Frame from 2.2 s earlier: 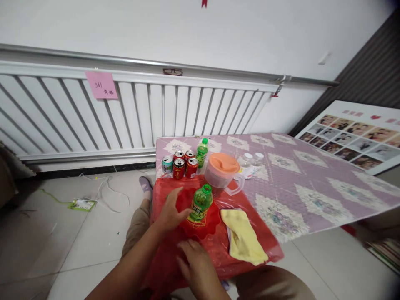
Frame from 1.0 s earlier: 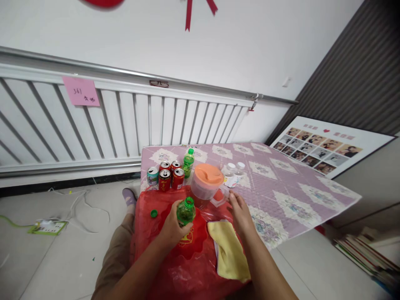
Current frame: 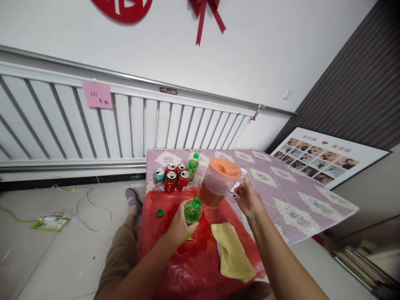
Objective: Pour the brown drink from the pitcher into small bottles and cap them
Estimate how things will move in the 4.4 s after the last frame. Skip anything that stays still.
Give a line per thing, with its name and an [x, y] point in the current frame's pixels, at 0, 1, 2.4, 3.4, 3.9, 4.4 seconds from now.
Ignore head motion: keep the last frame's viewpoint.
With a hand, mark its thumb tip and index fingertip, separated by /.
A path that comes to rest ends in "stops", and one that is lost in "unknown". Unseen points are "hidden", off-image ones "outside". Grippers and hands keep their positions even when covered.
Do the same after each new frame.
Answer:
clear pitcher with orange lid: [219, 182] [243, 217] [233, 217] [231, 216] stops
right hand: [243, 177]/[243, 187] [270, 193]/[283, 213] [241, 187]/[258, 203] [233, 184]/[256, 199] [231, 183]/[255, 196] [231, 183]/[256, 195]

